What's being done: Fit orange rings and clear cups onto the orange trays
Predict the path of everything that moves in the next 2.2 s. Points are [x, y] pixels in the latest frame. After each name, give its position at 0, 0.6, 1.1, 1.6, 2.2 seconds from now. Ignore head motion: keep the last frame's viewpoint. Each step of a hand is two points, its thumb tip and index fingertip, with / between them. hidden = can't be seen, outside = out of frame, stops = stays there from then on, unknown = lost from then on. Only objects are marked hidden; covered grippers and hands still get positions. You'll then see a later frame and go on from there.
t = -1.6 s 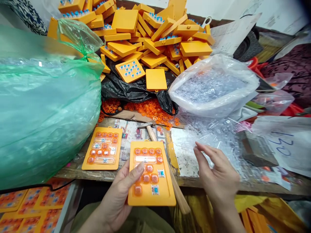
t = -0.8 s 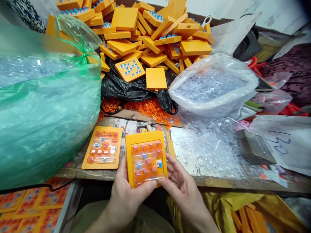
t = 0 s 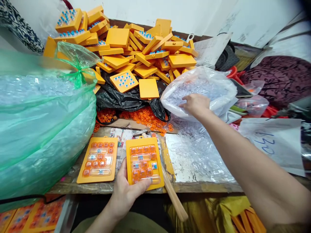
orange tray with clear cups: [144, 163] [141, 162] [141, 163] [141, 170] [108, 164]
left hand: [151, 176]/[137, 154] [150, 173]/[138, 156] [151, 176]/[134, 160] [147, 183]/[127, 164] [110, 174]/[96, 147]
right hand: [177, 102]/[181, 102] [158, 170]/[152, 162] [157, 171]/[158, 165] [154, 173]/[161, 166] [119, 165]/[125, 150]

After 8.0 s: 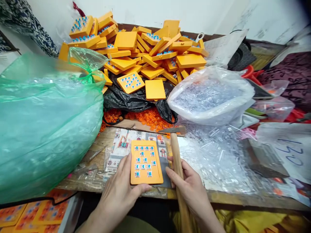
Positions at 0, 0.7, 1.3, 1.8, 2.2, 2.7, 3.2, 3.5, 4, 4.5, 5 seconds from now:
wooden-handled hammer: [178, 167] [187, 168] [171, 164] [162, 158] [179, 160] [178, 163] [164, 162] [162, 162] [163, 162] [177, 163] [180, 166]
left hand: [145, 180]/[133, 152] [159, 134]/[162, 135] [134, 146]/[138, 138] [139, 147]/[140, 131] [152, 130]/[155, 130] [148, 136]/[153, 130] [143, 148]/[145, 131] [143, 149]/[143, 129] [142, 149]/[143, 128] [146, 125]/[148, 125] [148, 141]/[154, 131]
right hand: [166, 166]/[166, 159] [175, 164]/[176, 161] [168, 172]/[166, 156] [166, 169]/[160, 151] [175, 166]/[182, 152] [174, 170]/[175, 155] [170, 173]/[164, 155] [170, 173]/[162, 154] [170, 172]/[162, 155] [174, 170]/[178, 155] [176, 172]/[177, 157]

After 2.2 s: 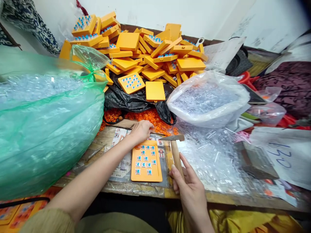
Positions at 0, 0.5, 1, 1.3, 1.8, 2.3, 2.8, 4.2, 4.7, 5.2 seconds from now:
wooden-handled hammer: [177, 160] [175, 163] [162, 162] [160, 161] [161, 161] [175, 163] [177, 166] [180, 163] [177, 166] [173, 165]
left hand: [151, 130]/[154, 130] [147, 137]/[152, 131] [142, 147]/[144, 131] [142, 149]/[143, 129] [141, 149]/[142, 128] [145, 125]/[148, 125] [147, 141]/[153, 132] [151, 133]/[155, 134] [153, 147]/[160, 134] [153, 149]/[158, 131]
right hand: [173, 166]/[179, 153] [172, 170]/[173, 155] [168, 172]/[162, 155] [167, 172]/[160, 154] [168, 172]/[160, 155] [172, 170]/[176, 155] [174, 172]/[175, 158] [177, 170]/[181, 156] [176, 173]/[176, 159] [175, 176]/[172, 161]

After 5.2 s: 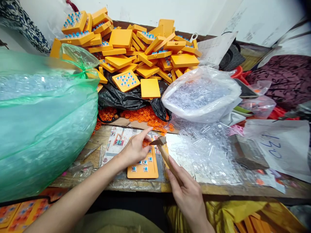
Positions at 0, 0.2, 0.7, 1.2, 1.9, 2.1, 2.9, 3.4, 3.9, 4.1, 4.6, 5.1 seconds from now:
wooden-handled hammer: [168, 161] [169, 160] [174, 162] [170, 159] [173, 161] [175, 160] [176, 164] [178, 167] [178, 164] [176, 165] [178, 165] [172, 173]
left hand: [148, 146]/[153, 128] [148, 146]/[152, 128] [149, 147]/[147, 127] [148, 147]/[147, 126] [136, 126]/[139, 121] [133, 121]/[136, 119] [147, 146]/[151, 135] [148, 151]/[153, 135] [129, 124]/[132, 121] [129, 118]/[132, 116] [136, 122]/[137, 121] [143, 154]/[147, 141]
right hand: [170, 171]/[168, 156] [172, 171]/[171, 155] [172, 171]/[172, 155] [173, 170]/[170, 153] [170, 167]/[172, 154] [170, 165]/[174, 152] [171, 171]/[175, 158] [176, 178]/[176, 162] [174, 170]/[177, 156] [172, 170]/[177, 156] [172, 170]/[178, 156] [170, 181]/[171, 165]

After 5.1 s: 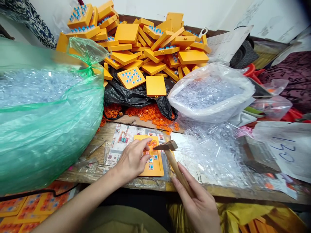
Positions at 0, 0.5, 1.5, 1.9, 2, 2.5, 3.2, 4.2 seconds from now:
wooden-handled hammer: [178, 172] [176, 172] [173, 174] [170, 177] [161, 174] [170, 172] [181, 169] [170, 177]
left hand: [148, 152]/[152, 139] [146, 140]/[146, 131] [140, 160]/[145, 148] [139, 160]/[142, 146] [139, 161]/[141, 146] [145, 121]/[148, 121] [148, 141]/[151, 139] [149, 159]/[150, 157]
right hand: [176, 180]/[177, 164] [173, 178]/[174, 163] [171, 182]/[174, 166] [172, 191]/[169, 171] [170, 191]/[165, 171] unknown

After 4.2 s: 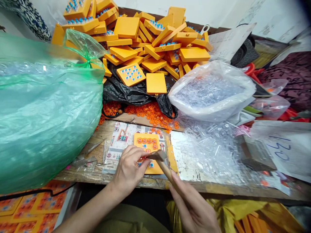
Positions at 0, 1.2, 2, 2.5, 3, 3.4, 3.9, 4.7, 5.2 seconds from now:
wooden-handled hammer: [171, 176] [188, 165] [187, 173] [176, 176] [176, 175] [189, 169] [189, 170] [174, 184] [185, 165]
left hand: [149, 158]/[151, 156] [155, 128]/[158, 130] [151, 159]/[160, 140] [151, 158]/[152, 133] [152, 160]/[153, 133] [162, 134]/[165, 134] [140, 119]/[142, 121] [139, 167]/[141, 154] [142, 122]/[145, 123]
right hand: [177, 191]/[175, 173] [181, 164]/[187, 152] [182, 181]/[185, 165] [184, 191]/[183, 175] [183, 190]/[180, 171] [183, 175]/[187, 162] [184, 176]/[188, 163] [174, 198]/[173, 181] [179, 172]/[185, 158]

